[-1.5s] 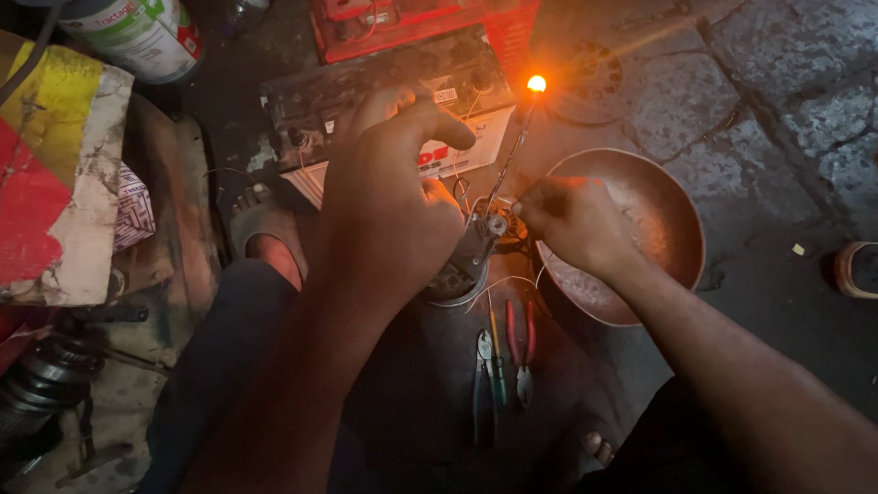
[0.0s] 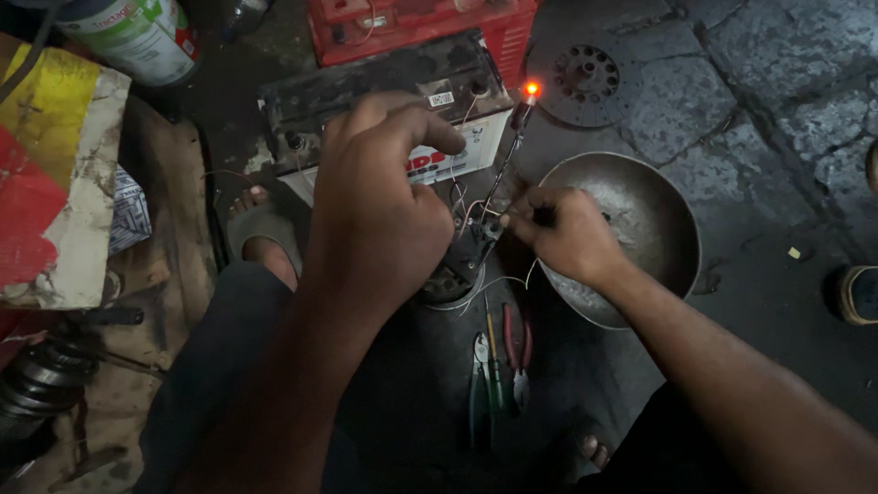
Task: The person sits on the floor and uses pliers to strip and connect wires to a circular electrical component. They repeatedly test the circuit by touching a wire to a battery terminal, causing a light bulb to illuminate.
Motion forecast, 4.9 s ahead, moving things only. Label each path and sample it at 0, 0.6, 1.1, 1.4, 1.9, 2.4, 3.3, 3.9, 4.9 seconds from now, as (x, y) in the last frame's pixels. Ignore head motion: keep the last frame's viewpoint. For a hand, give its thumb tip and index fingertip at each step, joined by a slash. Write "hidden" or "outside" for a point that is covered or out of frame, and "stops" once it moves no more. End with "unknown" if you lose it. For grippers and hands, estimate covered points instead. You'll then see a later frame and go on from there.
thin pale jumper wire: (530, 274) (532, 276) (539, 285) (543, 290) (544, 280) (547, 281) (549, 280) (543, 283) (541, 283)
left hand: (403, 191)/(450, 147) (407, 194)/(447, 144) (429, 181)/(450, 153) unknown

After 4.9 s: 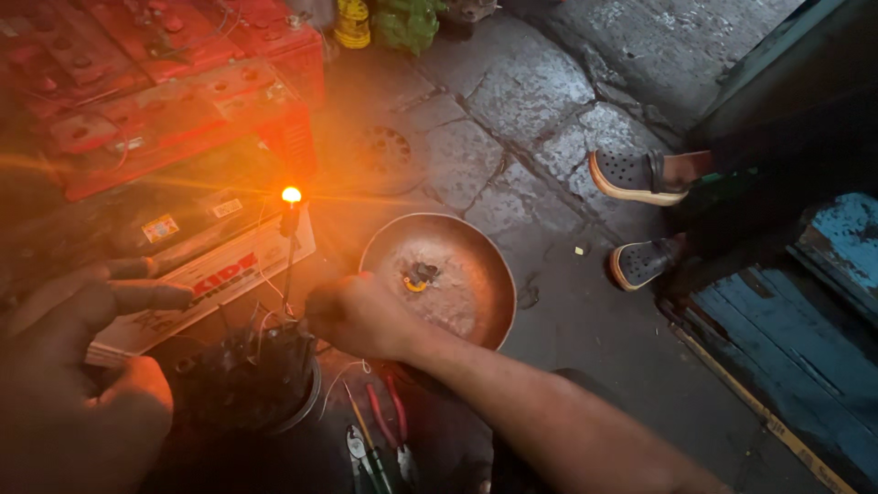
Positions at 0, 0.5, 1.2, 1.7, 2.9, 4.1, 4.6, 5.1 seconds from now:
thin pale jumper wire: (365, 364) (361, 362) (355, 360) (354, 359) (342, 363) (344, 362) (333, 371) (350, 356)
left hand: (133, 378)/(178, 299) (127, 365)/(154, 302) (138, 360)/(186, 297) (138, 359)/(182, 295) (148, 355)/(190, 291) (150, 347)/(188, 287) (166, 337)/(187, 274) (179, 342)/(195, 281)
right hand: (305, 326)/(315, 324) (312, 329)/(313, 327) (312, 325)/(324, 320) (316, 325)/(318, 322) (312, 325)/(310, 318) (306, 325)/(308, 317) (296, 331)/(301, 319) (324, 316)/(326, 306)

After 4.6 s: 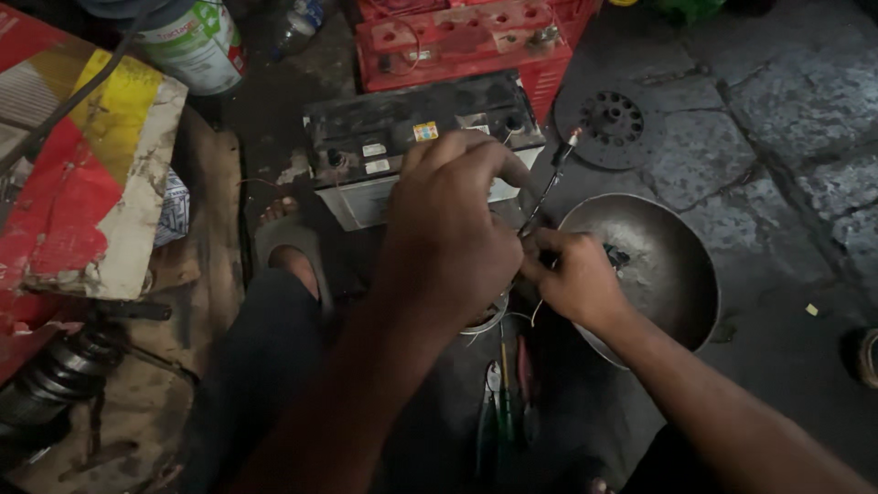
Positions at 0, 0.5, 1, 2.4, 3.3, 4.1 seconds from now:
thin pale jumper wire: (536, 310) (556, 304) (560, 314) (566, 316) (542, 341) (541, 348)
left hand: (479, 219)/(515, 172) (480, 227)/(512, 181) (466, 209)/(491, 173) (434, 186)/(441, 163) (503, 194)/(509, 161) (505, 240)/(506, 204)
right hand: (519, 260)/(523, 252) (548, 258)/(551, 250) (552, 278)/(548, 262) (568, 287)/(559, 288) (549, 310)/(543, 308) (546, 309)/(539, 305)

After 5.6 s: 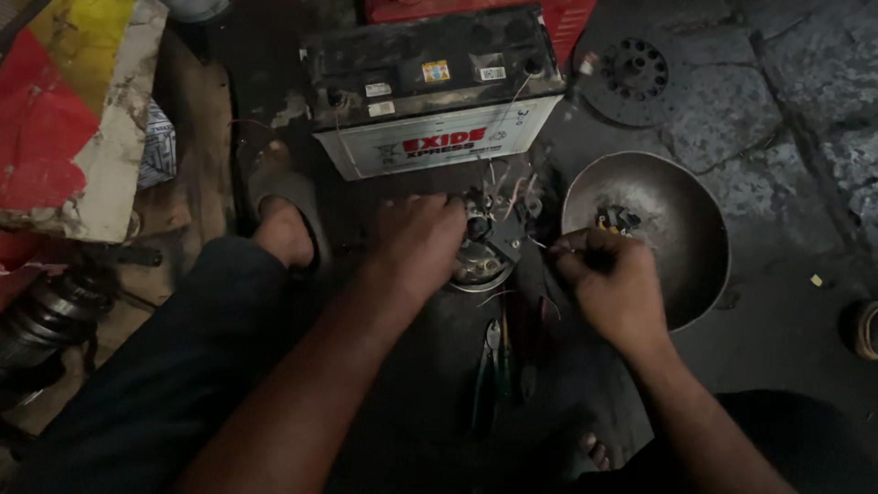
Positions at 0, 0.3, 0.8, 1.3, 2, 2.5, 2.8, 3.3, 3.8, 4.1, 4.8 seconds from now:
thin pale jumper wire: (546, 281) (547, 285) (514, 323) (507, 279) (520, 307) (524, 299) (517, 307) stops
round metal alternator: (480, 247) (485, 246) (485, 244) (468, 248) (472, 246) (479, 250) (466, 243) stops
small test bulb on wire leads: (587, 66) (519, 39) (442, 40) (437, 39) stops
left hand: (459, 265)/(453, 226) (473, 277)/(444, 239) (462, 262)/(448, 256) (423, 268)/(418, 253) (458, 277)/(427, 260) (467, 261)/(435, 241) (427, 200)/(396, 189) (411, 219)/(406, 192) (403, 217)/(398, 197) (402, 221)/(398, 205) (402, 220)/(394, 208)
right hand: (560, 258)/(557, 250) (557, 261)/(551, 254) (516, 274)/(514, 264) (515, 260)/(507, 250) (513, 228)/(509, 236) (520, 230)/(523, 218) (501, 221)/(508, 220) stops

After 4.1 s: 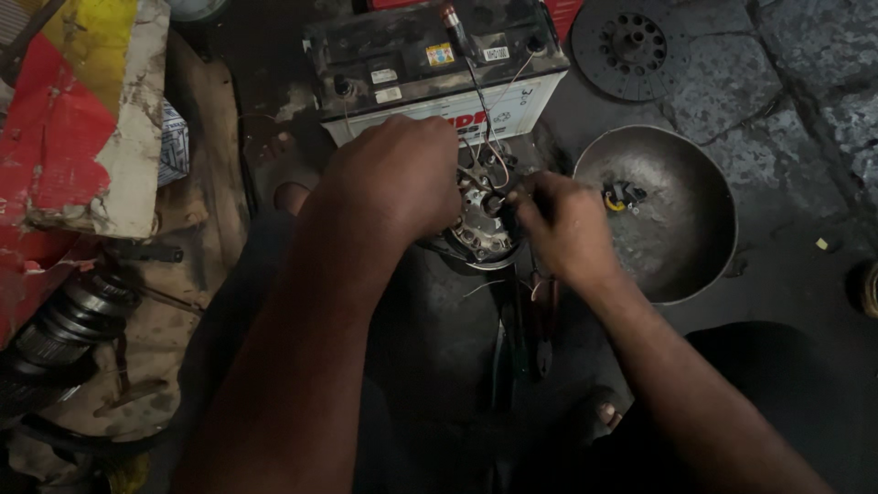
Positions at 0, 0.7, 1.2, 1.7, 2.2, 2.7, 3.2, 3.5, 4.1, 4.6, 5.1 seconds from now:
thin pale jumper wire: (536, 281) (536, 280) (537, 278) (538, 276) (536, 275) (534, 276) (535, 286) (521, 296) (507, 288) (526, 282) (544, 275)
round metal alternator: (484, 218) (483, 217) (485, 216) (486, 216) (486, 215) (484, 216) (483, 217) (485, 218) (509, 207) (486, 219) (486, 219)
left hand: (429, 198)/(422, 184) (428, 198)/(419, 187) (430, 195)/(425, 182) (428, 200)/(424, 191) (432, 198)/(425, 189) (428, 194)/(425, 183) (426, 194)/(424, 187) (438, 202)/(430, 185) (520, 222)/(490, 203) (477, 134)/(456, 130) (393, 306)/(351, 264)
right hand: (520, 196)/(521, 196) (516, 195)/(522, 194) (516, 195)/(521, 196) (517, 195)/(524, 195) (515, 194)/(521, 192) (515, 195)/(519, 189) (522, 206)/(531, 211) (513, 214)/(516, 217) (519, 243)/(508, 249) (516, 274)/(501, 254) (553, 222)/(552, 220)

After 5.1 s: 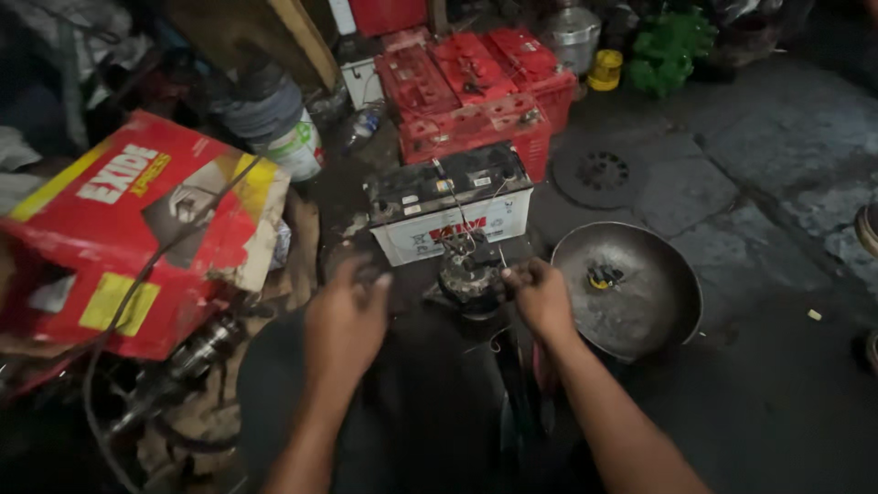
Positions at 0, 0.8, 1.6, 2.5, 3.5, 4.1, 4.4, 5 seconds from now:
thin pale jumper wire: (506, 309) (526, 353) (487, 302) (485, 297) (487, 294) (481, 297) (487, 299) (481, 295)
left hand: (386, 287)/(367, 268) (370, 381)/(359, 344) (443, 248)/(427, 241) (423, 269)/(404, 261) stops
right hand: (505, 270)/(508, 271) (537, 303)/(534, 307) (490, 296)/(489, 304) (489, 294)/(487, 298) (490, 292)/(486, 297) (487, 295)/(483, 301) (493, 300)/(488, 304) (485, 294)/(481, 300)

